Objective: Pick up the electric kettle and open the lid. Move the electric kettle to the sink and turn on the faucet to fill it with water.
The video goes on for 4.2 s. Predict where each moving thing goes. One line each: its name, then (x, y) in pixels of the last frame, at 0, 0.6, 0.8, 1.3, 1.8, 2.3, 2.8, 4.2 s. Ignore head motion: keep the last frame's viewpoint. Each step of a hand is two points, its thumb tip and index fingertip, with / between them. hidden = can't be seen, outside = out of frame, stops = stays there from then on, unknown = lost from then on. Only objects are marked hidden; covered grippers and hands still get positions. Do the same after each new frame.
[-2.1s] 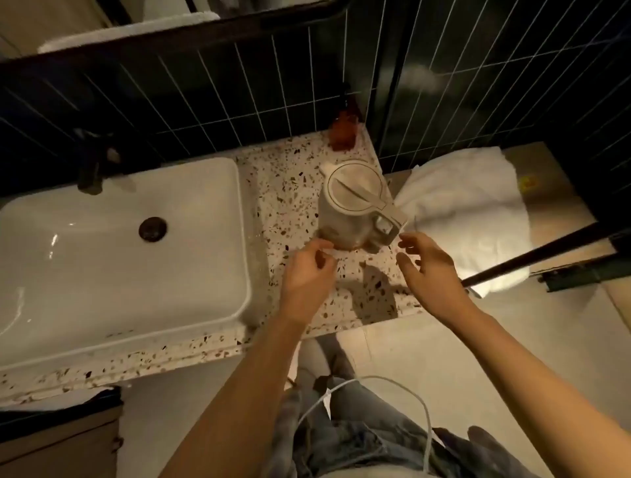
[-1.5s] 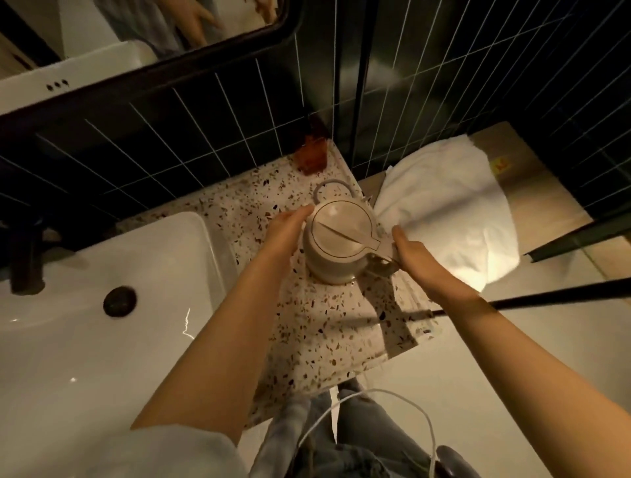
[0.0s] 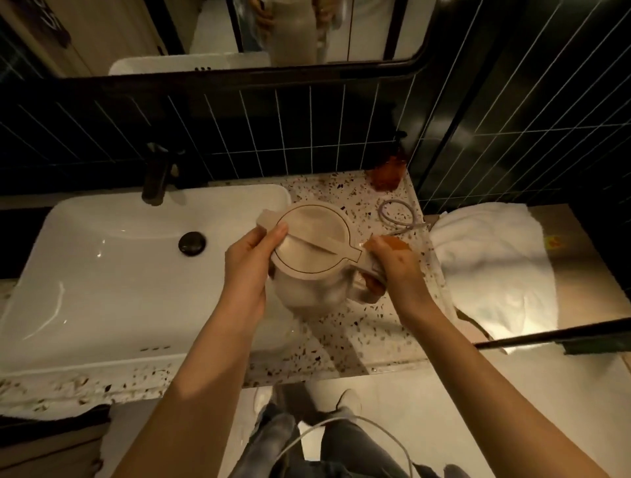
beige electric kettle with hinged lid: (314, 256) (274, 282) (274, 279) (277, 274) (272, 269) (282, 269) (265, 257) (131, 245)
left hand: (284, 225)/(290, 222) (261, 252)/(263, 245) (262, 247)/(263, 240) (264, 249)/(262, 240) (257, 238)/(262, 225) (299, 254)/(293, 221) (325, 267)/(326, 215) (116, 226)/(134, 221)
right hand: (373, 234)/(369, 275) (344, 279)/(333, 315) (335, 280)/(328, 316) (334, 297)/(328, 324) (328, 295)/(326, 323) (328, 294)/(324, 321) (337, 291)/(332, 321) (190, 243)/(181, 265)

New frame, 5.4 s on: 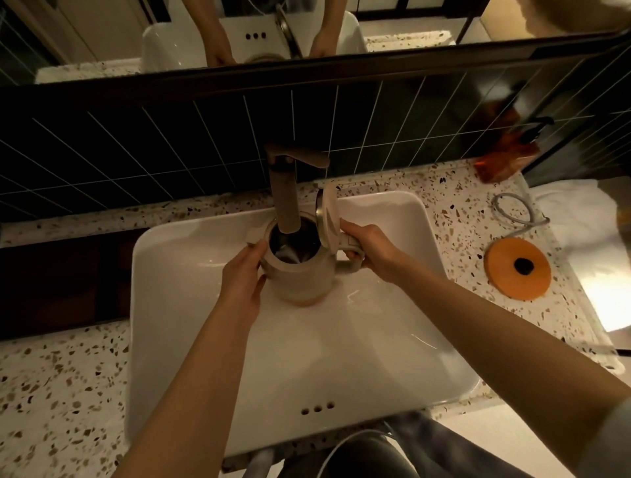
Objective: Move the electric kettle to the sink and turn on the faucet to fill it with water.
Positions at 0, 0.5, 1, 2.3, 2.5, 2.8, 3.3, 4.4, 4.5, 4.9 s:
left hand: (267, 242)/(271, 239) (246, 231)/(233, 223) (319, 172)/(315, 137) (257, 242)/(269, 245) (257, 242)/(275, 243) (259, 238)/(272, 242) (258, 236)/(268, 241) (259, 235)/(267, 240) (260, 234)/(269, 241) (259, 233)/(269, 246)
right hand: (337, 219)/(344, 249) (339, 232)/(344, 252) (341, 233)/(342, 250) (340, 232)/(342, 251) (340, 232)/(343, 250) stops

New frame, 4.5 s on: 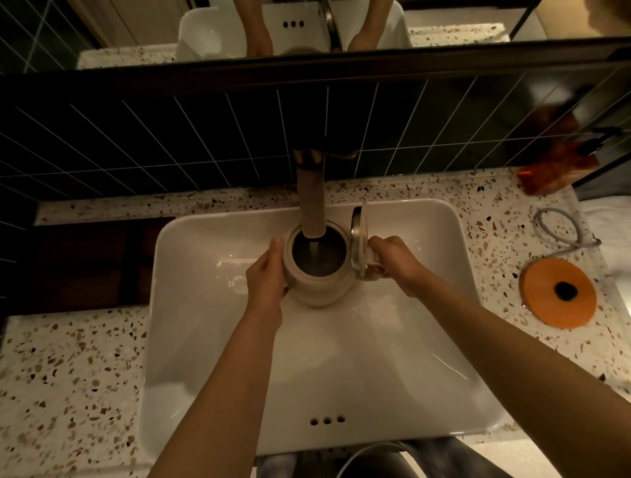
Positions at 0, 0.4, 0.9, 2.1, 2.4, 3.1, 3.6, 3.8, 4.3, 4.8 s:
left hand: (282, 236)/(291, 244) (282, 235)/(291, 250) (282, 234)/(289, 252) (282, 236)/(293, 246) (279, 235)/(292, 248) (293, 233)/(306, 229) (291, 232)/(303, 231) (291, 227)/(300, 228) (345, 183)/(353, 154) (256, 233)/(253, 230)

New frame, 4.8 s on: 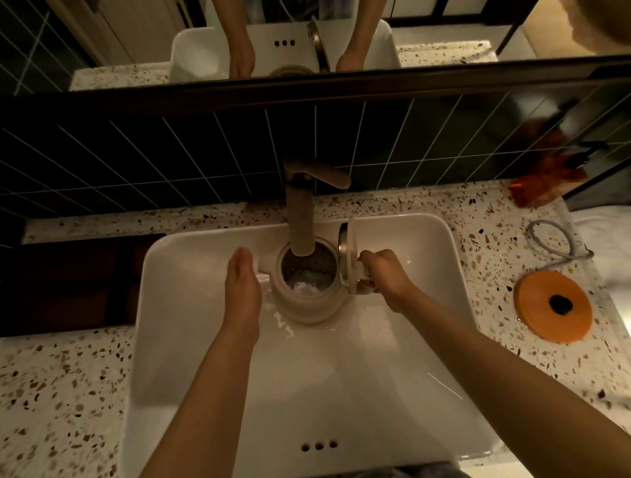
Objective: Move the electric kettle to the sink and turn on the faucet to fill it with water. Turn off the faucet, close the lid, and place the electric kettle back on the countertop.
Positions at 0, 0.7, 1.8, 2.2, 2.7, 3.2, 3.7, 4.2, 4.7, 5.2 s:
beige electric kettle with hinged lid: (311, 279) (315, 301) (512, 432) outside (581, 472) (592, 477) outside outside outside (588, 473)
left hand: (245, 251)/(243, 247) (259, 291)/(278, 282) (443, 390)/(439, 363) (542, 440)/(555, 433) (543, 445)/(524, 419) outside/(628, 396) outside outside (604, 472)/(589, 396) (564, 448)/(505, 370)
right hand: (362, 260)/(363, 274) (367, 286)/(368, 309) (628, 437)/outside outside outside outside outside outside outside outside

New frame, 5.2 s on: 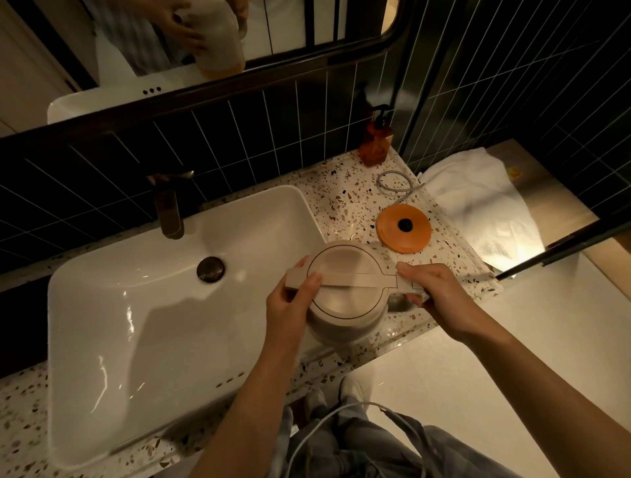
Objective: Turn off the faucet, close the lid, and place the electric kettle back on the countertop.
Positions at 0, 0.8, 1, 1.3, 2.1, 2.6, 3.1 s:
beige electric kettle with hinged lid: (348, 291) (390, 240) (417, 197) (435, 171) (423, 201) (426, 199) (431, 198)
left hand: (324, 277)/(308, 256) (358, 221)/(335, 207) (384, 177)/(368, 173) (407, 153)/(395, 154) (403, 188)/(391, 186) (413, 183)/(396, 189) (405, 189)/(401, 190)
right hand: (399, 264)/(390, 288) (437, 216)/(426, 232) (477, 165)/(455, 195) (485, 147)/(470, 169) (460, 186)/(453, 200) (458, 187)/(453, 199) (475, 180)/(461, 189)

